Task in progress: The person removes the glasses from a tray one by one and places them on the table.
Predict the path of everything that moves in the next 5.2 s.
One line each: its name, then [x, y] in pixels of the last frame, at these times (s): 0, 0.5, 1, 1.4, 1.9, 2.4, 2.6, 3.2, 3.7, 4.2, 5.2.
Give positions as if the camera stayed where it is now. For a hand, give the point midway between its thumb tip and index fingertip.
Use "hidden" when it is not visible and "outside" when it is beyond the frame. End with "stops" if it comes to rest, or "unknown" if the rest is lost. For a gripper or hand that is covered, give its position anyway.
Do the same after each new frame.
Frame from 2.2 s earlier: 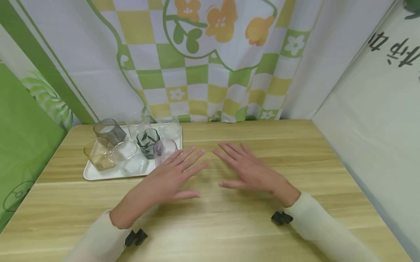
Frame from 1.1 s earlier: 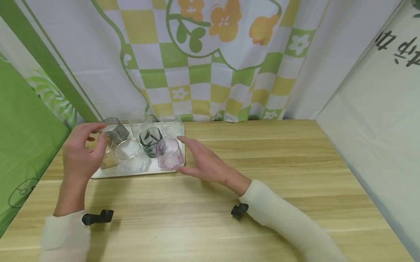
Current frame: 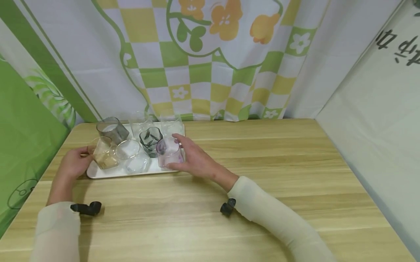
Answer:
pink glass: [170, 152] [171, 152] [172, 152] [172, 152] [196, 148] [236, 140] [253, 135] [284, 132] [289, 132] stops
right hand: [174, 149] [174, 150] [177, 152] [177, 149] [202, 144] [244, 135] [260, 131] [291, 125] [296, 125] [298, 120] [215, 123]

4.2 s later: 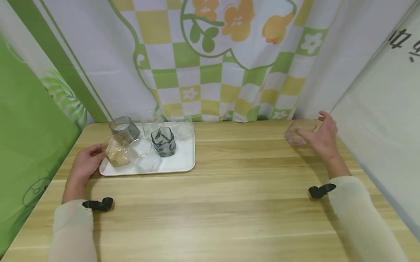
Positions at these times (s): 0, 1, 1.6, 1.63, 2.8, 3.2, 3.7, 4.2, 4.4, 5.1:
clear glass: [182, 127] [182, 127] [182, 127] [182, 127] [182, 128] [182, 127] [189, 124] [210, 125] [223, 128] [261, 133]
right hand: [308, 120] [225, 123] [201, 120] [200, 120] [187, 119] [187, 118] [193, 116] [215, 119] [227, 123] [265, 129]

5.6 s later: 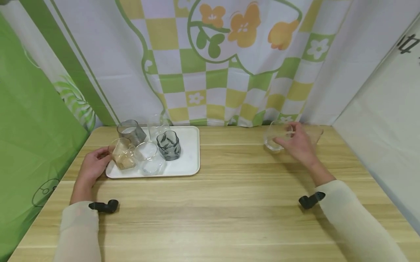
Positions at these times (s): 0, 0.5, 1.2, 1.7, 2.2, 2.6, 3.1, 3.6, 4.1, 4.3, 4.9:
right hand: [282, 132] [284, 131] [284, 129] [284, 129] [285, 126] [285, 125] [268, 131] [247, 136] [225, 142] [215, 144] [189, 144]

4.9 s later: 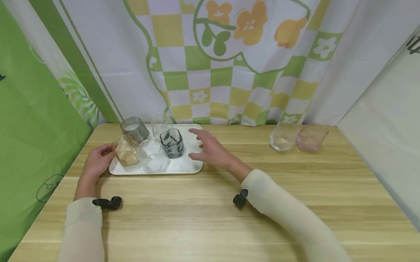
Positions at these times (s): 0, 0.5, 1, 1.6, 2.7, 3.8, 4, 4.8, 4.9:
dark green glass: [172, 143] [172, 143] [172, 142] [172, 142] [179, 146] [206, 139] [214, 138] [242, 138] [244, 138]
right hand: [193, 142] [181, 140] [177, 140] [177, 139] [181, 143] [207, 135] [214, 134] [244, 132] [246, 133]

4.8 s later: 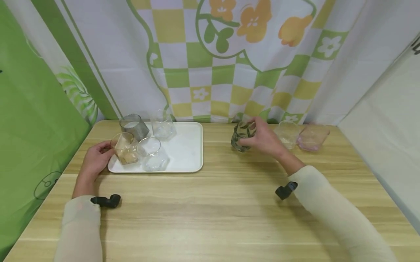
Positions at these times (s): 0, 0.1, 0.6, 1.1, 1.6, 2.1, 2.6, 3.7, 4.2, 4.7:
dark green glass: [243, 137] [246, 137] [255, 136] stops
right hand: [245, 132] [248, 132] [256, 131] [257, 130] [259, 131] [259, 130] [255, 126] [191, 150] [169, 152] [158, 149]

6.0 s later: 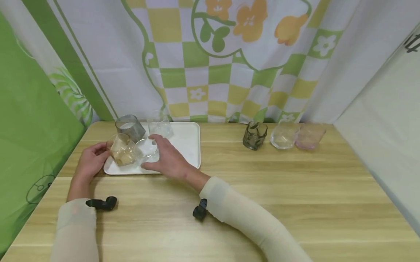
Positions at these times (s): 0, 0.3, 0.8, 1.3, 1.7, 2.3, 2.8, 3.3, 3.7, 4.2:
clear glass with gold rim: [147, 153] [147, 153] [150, 154] [159, 149] [174, 145] [190, 142] [210, 137] [225, 134] [230, 133] [231, 133]
right hand: [150, 150] [150, 151] [151, 151] [160, 145] [175, 139] [190, 137] [210, 130] [227, 129] [231, 127] [231, 126]

